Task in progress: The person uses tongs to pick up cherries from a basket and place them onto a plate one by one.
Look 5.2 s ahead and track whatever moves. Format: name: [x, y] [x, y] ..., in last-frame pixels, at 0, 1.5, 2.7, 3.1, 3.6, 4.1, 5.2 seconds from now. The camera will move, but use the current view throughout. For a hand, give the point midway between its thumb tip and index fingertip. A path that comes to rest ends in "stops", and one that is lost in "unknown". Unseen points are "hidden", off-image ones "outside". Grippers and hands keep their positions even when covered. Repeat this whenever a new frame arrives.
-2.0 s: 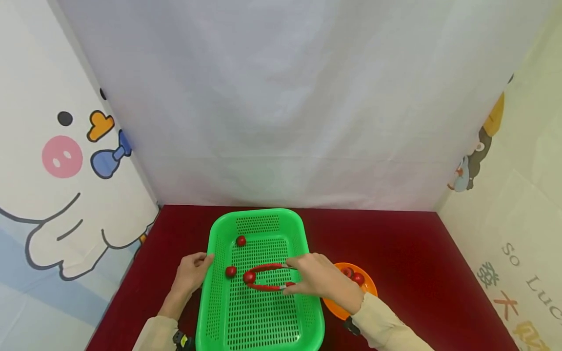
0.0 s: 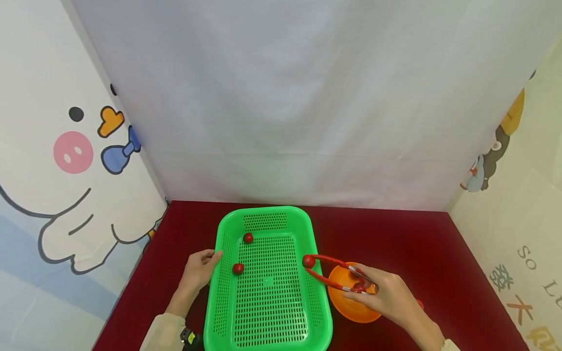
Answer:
red kitchen tongs: [342, 276] [372, 287] [372, 294] [372, 294] [372, 292] [371, 282] [342, 259]
red cherry: [308, 261] [340, 265] [342, 281] stops
right hand: [340, 277] [369, 286] [369, 293] [369, 293] [370, 292] [366, 280] [339, 260]

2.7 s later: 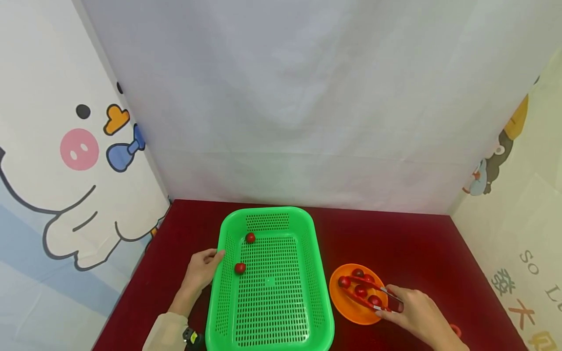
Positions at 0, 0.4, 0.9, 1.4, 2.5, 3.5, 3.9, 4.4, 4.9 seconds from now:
red kitchen tongs: [373, 295] [373, 296] [374, 294] [373, 284] [344, 260] [319, 254] [311, 252] [300, 251] [290, 250]
right hand: [370, 295] [370, 295] [371, 294] [367, 281] [341, 261] [318, 254] [309, 252] [298, 251] [291, 253]

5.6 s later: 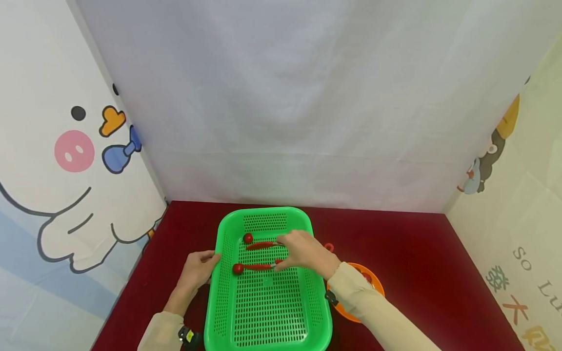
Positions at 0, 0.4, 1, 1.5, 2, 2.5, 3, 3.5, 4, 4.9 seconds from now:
red kitchen tongs: [272, 255] [264, 258] [260, 263] [259, 264] [265, 263] [271, 260] [280, 259] [288, 261] [296, 262] [313, 264]
red cherry: [238, 268] [238, 268] [238, 268] [238, 268] [244, 264] [250, 261] [255, 259] [262, 259] [268, 258] [283, 255]
right hand: [276, 258] [268, 258] [264, 263] [264, 266] [271, 264] [275, 262] [281, 260] [291, 263] [295, 262] [312, 263]

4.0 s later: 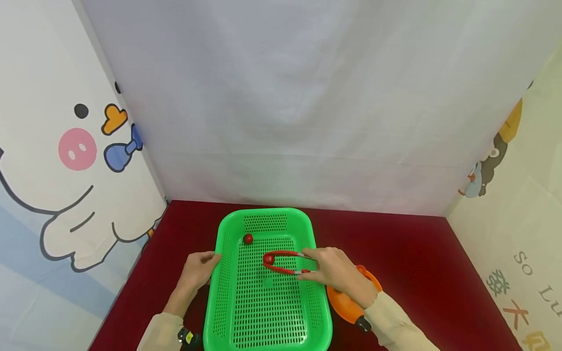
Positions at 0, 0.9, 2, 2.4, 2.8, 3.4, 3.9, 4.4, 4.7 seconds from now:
red kitchen tongs: [296, 263] [313, 265] [340, 275] [351, 279] [361, 287] [368, 298] [370, 306] [369, 314] [370, 315]
red cherry: [269, 258] [284, 256] [306, 259] [318, 263] [328, 268] [337, 279] [340, 289] [340, 297] [340, 298]
right hand: [295, 263] [312, 265] [335, 275] [347, 279] [359, 287] [365, 299] [364, 307] [363, 311] [364, 312]

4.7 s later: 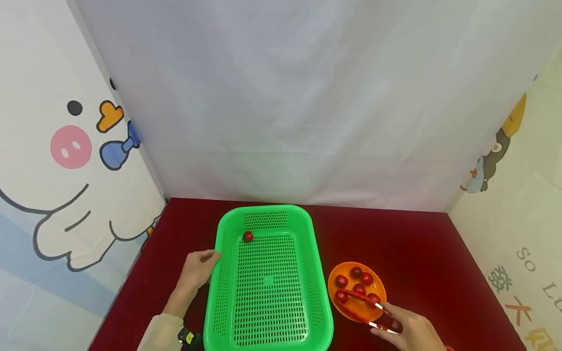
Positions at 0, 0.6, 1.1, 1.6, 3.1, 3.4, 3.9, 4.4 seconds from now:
red kitchen tongs: [371, 312] [373, 309] [372, 304] [372, 310] [358, 274] [352, 268] [337, 256] [321, 246]
right hand: [365, 309] [366, 307] [366, 302] [366, 306] [353, 272] [348, 267] [333, 255] [317, 247]

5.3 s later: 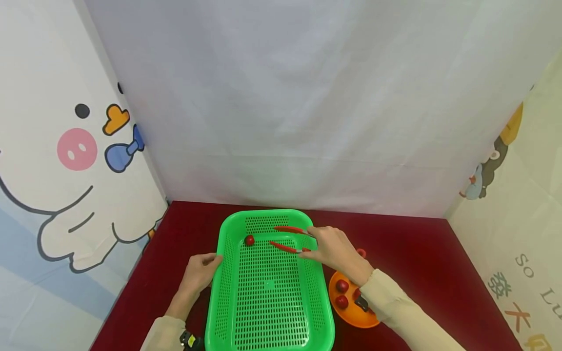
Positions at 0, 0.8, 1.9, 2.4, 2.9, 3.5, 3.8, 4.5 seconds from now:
red kitchen tongs: [300, 241] [287, 238] [269, 238] [267, 237] [268, 237] [270, 242] [273, 244] [285, 247]
red cherry: [249, 240] [249, 240] [249, 240] [251, 238] [253, 238] [254, 241] [255, 241] [265, 244]
right hand: [299, 246] [283, 240] [273, 243] [270, 241] [270, 241] [272, 248] [273, 248] [285, 249]

